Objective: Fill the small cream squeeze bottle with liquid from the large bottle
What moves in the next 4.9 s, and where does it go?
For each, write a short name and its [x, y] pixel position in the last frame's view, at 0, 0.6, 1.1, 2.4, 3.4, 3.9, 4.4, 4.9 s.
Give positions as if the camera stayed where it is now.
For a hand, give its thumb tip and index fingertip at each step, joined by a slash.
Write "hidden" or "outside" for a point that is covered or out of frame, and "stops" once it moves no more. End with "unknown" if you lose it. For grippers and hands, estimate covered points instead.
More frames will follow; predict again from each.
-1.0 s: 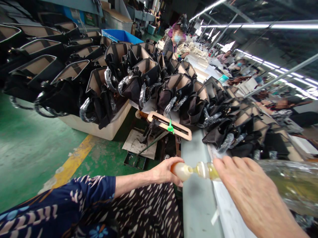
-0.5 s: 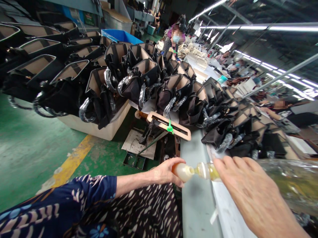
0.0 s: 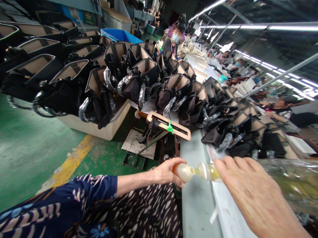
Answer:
small cream squeeze bottle: [183, 172] [183, 173] [183, 172] [187, 174] [207, 193] [222, 209] [240, 231] outside
large clear plastic bottle: [278, 182] [281, 184] [279, 184] [287, 187] outside outside outside outside
left hand: [188, 195]/[187, 165] [188, 194]/[187, 166] [188, 195]/[187, 166] [191, 198]/[190, 167] [214, 224]/[210, 186] outside/[224, 201] outside/[242, 221] outside/[253, 237]
right hand: [230, 181]/[220, 173] [227, 176]/[219, 172] [226, 178]/[220, 173] [231, 182]/[222, 174] [273, 223]/[256, 208] outside/[282, 236] outside outside

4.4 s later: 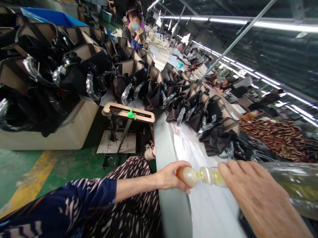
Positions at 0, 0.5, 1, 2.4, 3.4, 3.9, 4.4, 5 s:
small cream squeeze bottle: [188, 176] [198, 184] [204, 185] [201, 187] [197, 186] stops
large clear plastic bottle: [280, 185] [302, 206] [313, 213] [303, 208] [305, 210] [308, 209] [306, 207] [309, 208]
left hand: [193, 202]/[192, 169] [203, 210]/[200, 177] [210, 209]/[206, 178] [203, 205]/[205, 182] [172, 209]/[174, 200] [142, 212]/[142, 206] [143, 210]/[143, 205] [143, 209]/[143, 204]
right hand: [236, 185]/[223, 179] [248, 196]/[237, 192] [260, 203]/[246, 196] [249, 198]/[238, 187] [250, 200]/[239, 191] [252, 200]/[239, 189] stops

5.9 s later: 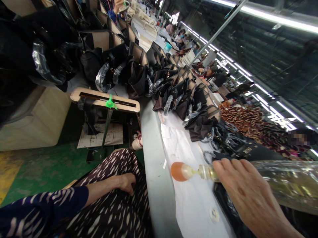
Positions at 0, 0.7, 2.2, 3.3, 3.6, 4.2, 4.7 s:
right hand: [228, 179]/[220, 173] [227, 178]/[219, 173] [226, 178]/[219, 172] [225, 178]/[216, 167] stops

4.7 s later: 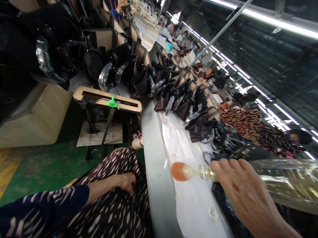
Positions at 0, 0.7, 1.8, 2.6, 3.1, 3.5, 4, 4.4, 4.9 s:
large clear plastic bottle: [276, 181] [274, 181] [273, 180] [270, 180] [271, 180] [271, 180] [271, 180] [269, 180] [267, 178]
right hand: [225, 177]/[217, 170] [224, 176]/[215, 169] [223, 177]/[214, 168] [222, 177]/[213, 168] [221, 178]/[213, 167] [221, 177]/[213, 167] [223, 176]/[213, 167] [221, 177]/[212, 165] [221, 177]/[211, 165]

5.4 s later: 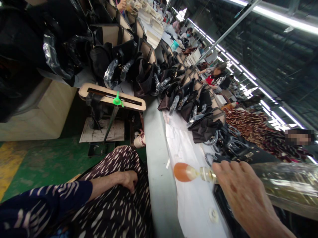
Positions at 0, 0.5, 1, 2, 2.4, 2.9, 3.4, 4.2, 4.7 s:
large clear plastic bottle: [276, 184] [276, 183] [278, 183] [281, 183] [280, 183] [280, 183] [283, 184] [302, 188] [309, 188]

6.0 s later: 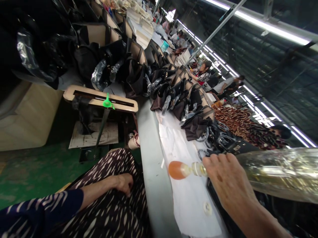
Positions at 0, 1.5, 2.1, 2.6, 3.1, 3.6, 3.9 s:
right hand: [213, 171]/[208, 165] [218, 171]/[211, 165] [219, 171]/[211, 164] stops

